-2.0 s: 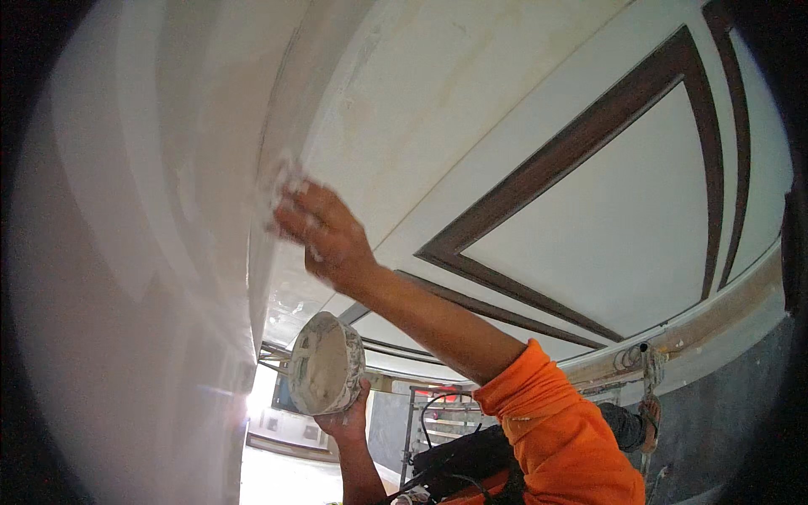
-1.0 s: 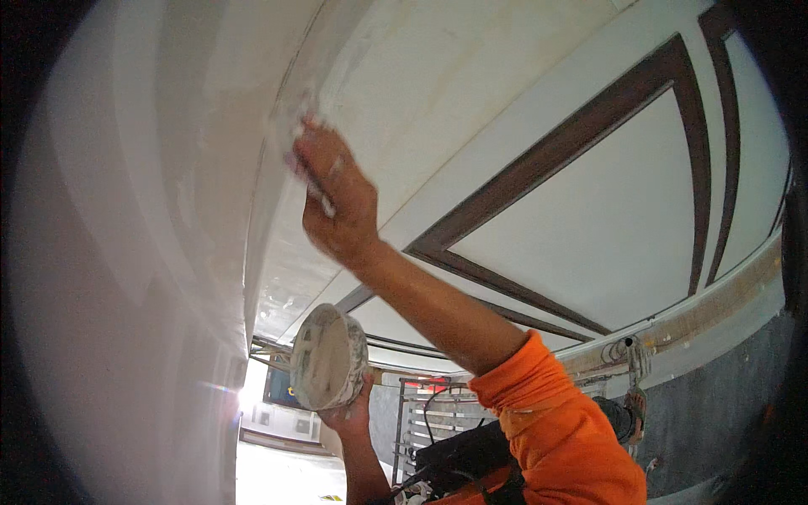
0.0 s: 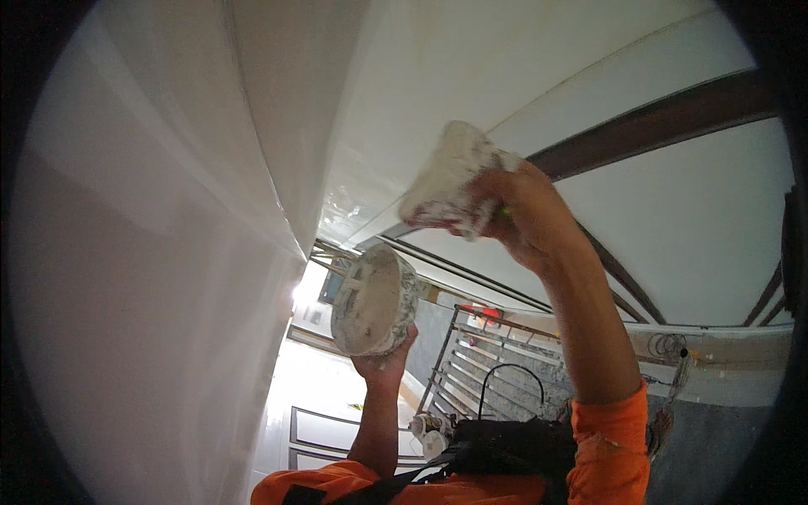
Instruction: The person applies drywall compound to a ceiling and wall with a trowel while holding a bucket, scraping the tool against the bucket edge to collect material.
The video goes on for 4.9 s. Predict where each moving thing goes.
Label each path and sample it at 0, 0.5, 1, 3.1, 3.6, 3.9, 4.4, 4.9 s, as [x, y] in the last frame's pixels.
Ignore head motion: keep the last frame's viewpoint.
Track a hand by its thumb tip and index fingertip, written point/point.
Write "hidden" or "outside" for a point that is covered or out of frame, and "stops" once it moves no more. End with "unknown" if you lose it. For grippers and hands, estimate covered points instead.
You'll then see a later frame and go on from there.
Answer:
small round bucket of compound: [375, 300] [356, 329] [360, 314] [358, 315] [352, 337] [359, 325] [357, 331] [341, 351]
plaster-covered reddish trowel: [454, 183] [347, 208] [362, 119] [348, 77] [333, 198] [390, 209] [380, 143] [343, 230]
left hand: [347, 329]/[366, 305] [358, 344]/[353, 329] [353, 336]/[353, 315] [363, 339]/[355, 321] [334, 363]/[339, 341] [342, 350]/[352, 328] [351, 350]/[353, 331] [326, 364]/[337, 343]
right hand: [470, 192]/[462, 171] [350, 199]/[348, 199] [377, 80]/[368, 84] [356, 114]/[339, 85] [344, 172]/[328, 158] [406, 170]/[398, 145] [390, 141]/[400, 134] [334, 228]/[339, 194]

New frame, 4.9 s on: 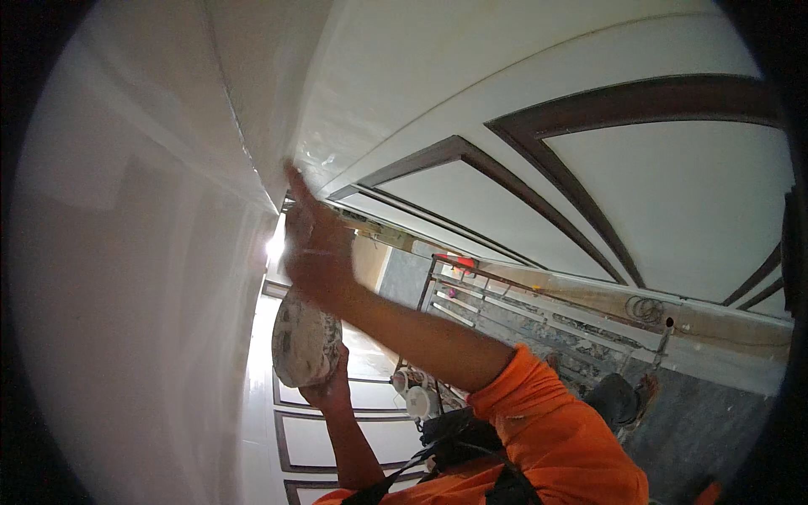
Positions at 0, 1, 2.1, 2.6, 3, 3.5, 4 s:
small round bucket of compound: [307, 337] [307, 331] [313, 303] [350, 263] [359, 238] [381, 237] [403, 251]
plaster-covered reddish trowel: [290, 208] [276, 145] outside hidden [275, 156] [360, 259] [438, 314]
left hand: [291, 355]/[302, 328] [290, 361]/[296, 334] [321, 333]/[307, 304] [322, 290]/[341, 260] [363, 270]/[351, 239] [352, 250]/[377, 217] [383, 260]/[399, 233]
right hand: [278, 207]/[284, 158] [277, 188]/[259, 148] unknown

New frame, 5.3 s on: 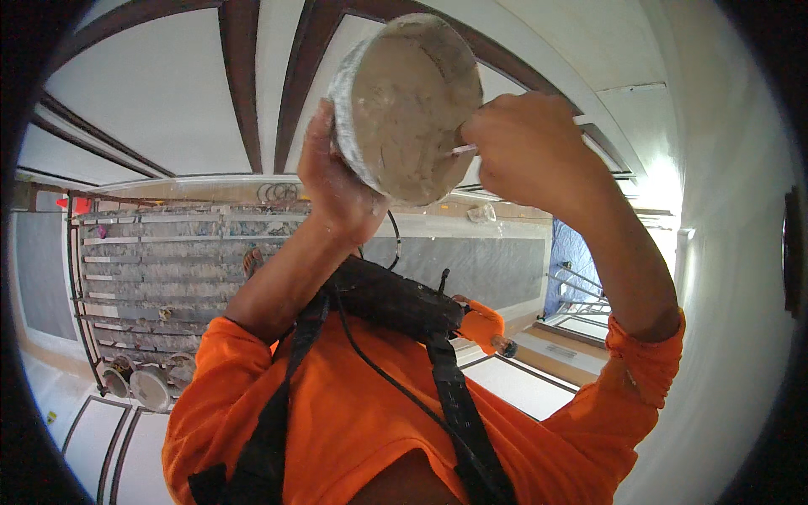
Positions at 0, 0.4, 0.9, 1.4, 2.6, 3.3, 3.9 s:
small round bucket of compound: [407, 110] [398, 120] [478, 44] [548, 38] [527, 17] [421, 15] [439, 18]
plaster-covered reddish trowel: [465, 149] [455, 160] [565, 100] [668, 57] [688, 92] [692, 57] [698, 73]
left hand: [320, 104]/[379, 79] [348, 112]/[384, 99] [399, 32]/[452, 28] [499, 18]/[539, 20] [466, 1]/outside [345, 14]/outside [359, 17]/[409, 0]
right hand: [495, 158]/[481, 152] [469, 155]/[433, 139] [592, 139]/[571, 93] [687, 98]/[650, 46] [688, 122]/[678, 75] [713, 120]/[684, 49] [696, 124]/[686, 60]

